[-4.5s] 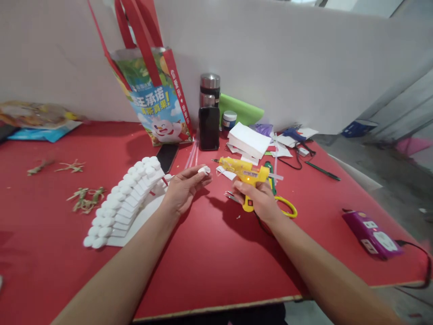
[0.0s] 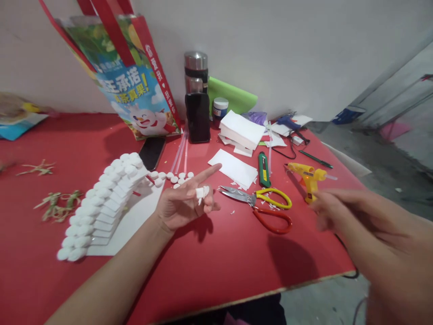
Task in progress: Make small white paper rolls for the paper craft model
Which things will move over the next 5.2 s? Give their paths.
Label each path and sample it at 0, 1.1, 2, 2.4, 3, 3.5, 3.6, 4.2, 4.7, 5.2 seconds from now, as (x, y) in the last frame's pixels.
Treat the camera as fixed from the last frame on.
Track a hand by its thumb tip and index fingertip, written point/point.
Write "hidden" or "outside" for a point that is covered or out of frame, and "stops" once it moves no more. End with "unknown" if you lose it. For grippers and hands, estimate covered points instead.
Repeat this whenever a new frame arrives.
small white paper roll piece: (202, 193) (211, 180) (212, 181) (211, 180) (212, 181) (211, 181) (210, 181) (210, 181) (209, 180) (207, 180)
left hand: (198, 195)/(221, 169) (211, 183)/(204, 155) (213, 184)/(206, 156) (215, 182)/(208, 159) (217, 184)/(214, 174) (214, 183)/(213, 171) (215, 183)/(212, 170) (218, 184)/(206, 180) (215, 185)/(203, 182) (216, 184)/(201, 182)
right hand: (320, 198)/(318, 196) (223, 177)/(216, 176) (218, 182)/(219, 181) (218, 182)/(218, 185) (221, 185)/(216, 185) (221, 183)/(220, 190) (220, 183)/(218, 191) (218, 183)/(216, 188) (218, 183)/(212, 187) (220, 185)/(208, 185)

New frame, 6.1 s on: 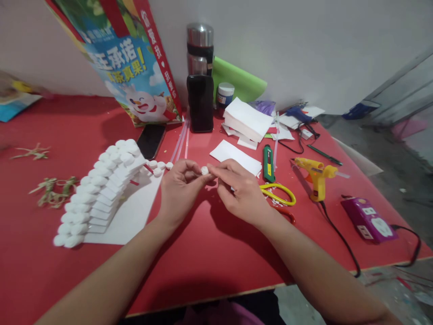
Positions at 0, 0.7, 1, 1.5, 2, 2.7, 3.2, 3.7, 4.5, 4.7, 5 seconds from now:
left hand: (213, 175)/(199, 174) (208, 172)/(199, 172) (209, 172)/(199, 170) (205, 168)/(195, 166) (208, 170)/(203, 170) (212, 172)/(202, 171) (210, 177)/(209, 176) (207, 175)/(206, 172) (213, 169)/(202, 167) (214, 169)/(204, 167) (216, 172)/(204, 167)
right hand: (222, 182)/(203, 170) (215, 184)/(201, 168) (215, 184)/(202, 167) (224, 175)/(208, 162) (221, 179)/(203, 167) (221, 177)/(207, 171) (216, 176)/(208, 174) (217, 180)/(208, 170) (219, 179)/(205, 172) (219, 180)/(206, 175) (226, 173)/(212, 166)

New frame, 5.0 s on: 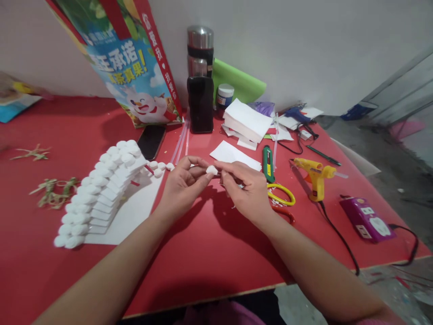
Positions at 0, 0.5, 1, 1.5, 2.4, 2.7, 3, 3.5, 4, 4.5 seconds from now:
left hand: (217, 173)/(204, 168) (218, 175)/(205, 173) (210, 168)/(205, 164) (217, 172)/(211, 169) (208, 168)/(203, 168) (209, 171)/(206, 171) (218, 174)/(212, 177) (217, 174)/(212, 173) (218, 174)/(208, 174) (212, 176)/(211, 180)
right hand: (226, 173)/(212, 166) (224, 178)/(210, 175) (220, 179)/(207, 165) (219, 182)/(207, 173) (228, 162)/(225, 168) (214, 178)/(211, 160) (215, 180)/(213, 178) (211, 177)/(217, 173) (217, 174)/(216, 177) (215, 172)/(218, 177)

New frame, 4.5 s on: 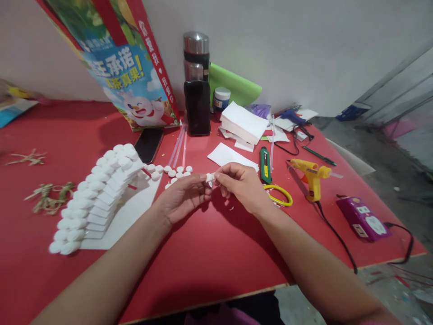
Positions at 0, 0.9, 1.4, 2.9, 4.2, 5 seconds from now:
yellow hot glue gun: (312, 173) (312, 173) (312, 173) (244, 179) stops
small white paper roll piece: (210, 179) (209, 176) (200, 180) (204, 169) stops
left hand: (209, 178)/(208, 182) (213, 181)/(207, 175) (197, 179)/(204, 182) (205, 171)/(199, 173) stops
right hand: (212, 174)/(216, 179) (227, 162)/(235, 174) (273, 194)/(282, 205) (234, 190)/(235, 207) (234, 190)/(241, 210) (234, 190)/(244, 208)

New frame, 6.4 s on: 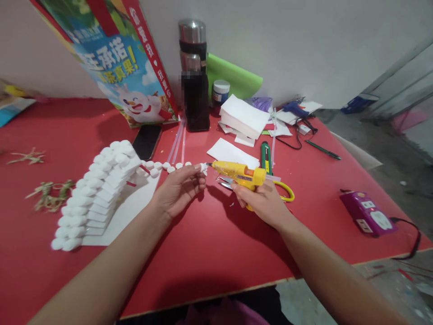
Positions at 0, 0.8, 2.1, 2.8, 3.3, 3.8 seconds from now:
yellow hot glue gun: (242, 175) (242, 177) (311, 167) stops
left hand: (201, 168)/(199, 171) (203, 167)/(199, 171) (204, 174)/(207, 173) (210, 174)/(210, 170) (211, 172)/(210, 172) (211, 172)/(208, 174)
right hand: (233, 185)/(245, 202) (234, 188)/(244, 201) (317, 188)/(323, 187) (210, 166)/(212, 166) (208, 164)/(210, 165) (206, 166)/(209, 166)

